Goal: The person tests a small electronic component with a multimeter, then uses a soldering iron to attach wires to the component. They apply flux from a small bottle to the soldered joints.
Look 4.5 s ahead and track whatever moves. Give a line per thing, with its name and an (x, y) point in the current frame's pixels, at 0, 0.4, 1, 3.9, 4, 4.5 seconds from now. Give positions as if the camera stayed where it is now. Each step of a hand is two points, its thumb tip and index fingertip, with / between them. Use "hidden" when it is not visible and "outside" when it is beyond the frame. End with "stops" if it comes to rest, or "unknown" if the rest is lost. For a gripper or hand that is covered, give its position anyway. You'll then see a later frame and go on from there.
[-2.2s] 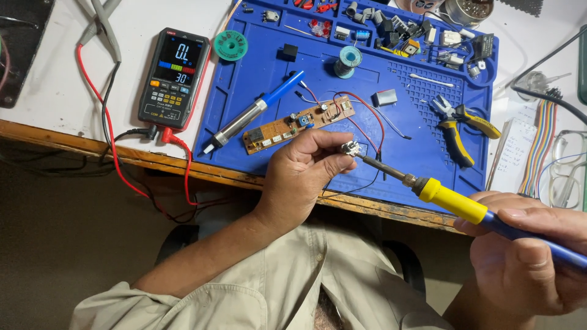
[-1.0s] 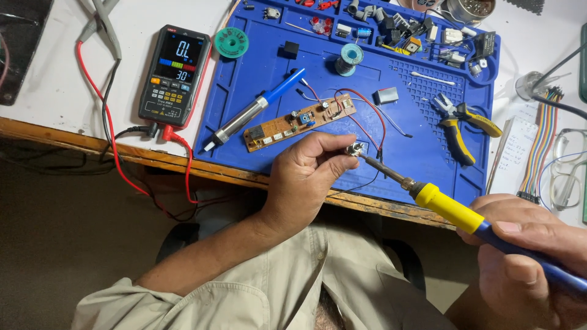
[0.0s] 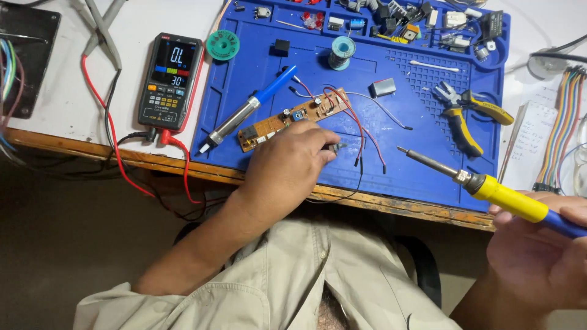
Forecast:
yellow and blue soldering iron: (512, 199) (498, 192) (481, 155) hidden hidden hidden
small amber flux bottle: hidden hidden hidden outside outside (358, 175)
left hand: (334, 154)/(338, 141) (332, 159)/(336, 123) (270, 44)/(263, 3) outside outside (393, 218)/(386, 142)
right hand: (571, 237)/(548, 201) (567, 226)/(543, 194) (549, 186)/(527, 164) (565, 68)/(569, 35) (516, 73)/(517, 39) (374, 195)/(377, 172)

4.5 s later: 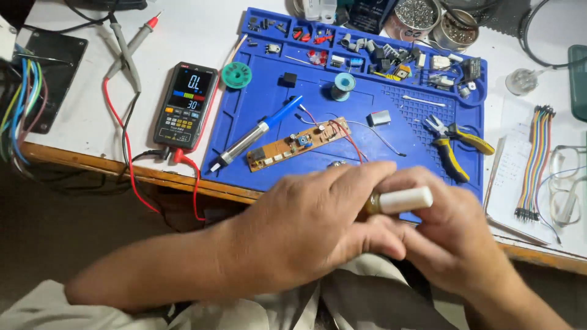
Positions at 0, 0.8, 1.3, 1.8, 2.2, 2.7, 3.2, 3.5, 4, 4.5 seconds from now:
small amber flux bottle: (369, 205) (340, 216) (322, 223) (297, 220) (302, 208) (278, 143) (256, 93) (267, 100) stops
white bottle cap with brush: (404, 200) (392, 279) (365, 209) (325, 209) (337, 196) (442, 178) (445, 180) (431, 183) (400, 182) (383, 184)
left hand: (403, 246)/(394, 177) (379, 271)/(374, 295) (325, 233)/(330, 227) (290, 209)/(302, 235) (296, 199)/(311, 225) (288, 159)/(289, 132) (266, 102)/(253, 92) (270, 111)/(249, 81) (345, 183)/(333, 167) (352, 180)/(343, 165)
right hand: (381, 224)/(382, 202) (411, 275)/(406, 272) (387, 208)/(362, 202) (334, 226)/(324, 198) (351, 204)/(330, 180) (459, 189)/(431, 169) (455, 196)/(441, 174) (435, 194)/(425, 175) (403, 192)/(400, 174) (383, 193)/(386, 172)

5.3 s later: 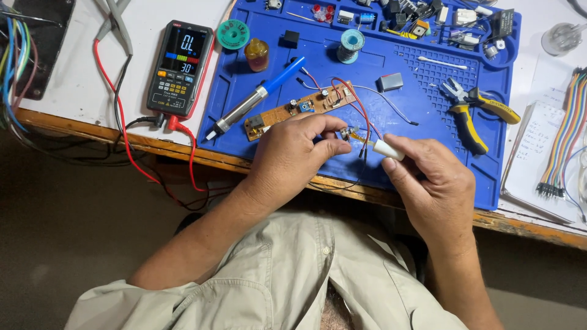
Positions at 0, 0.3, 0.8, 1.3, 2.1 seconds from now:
left hand: (350, 146)/(346, 126) (346, 148)/(346, 124) (343, 147)/(346, 122) (339, 147)/(349, 122) (338, 142)/(343, 130)

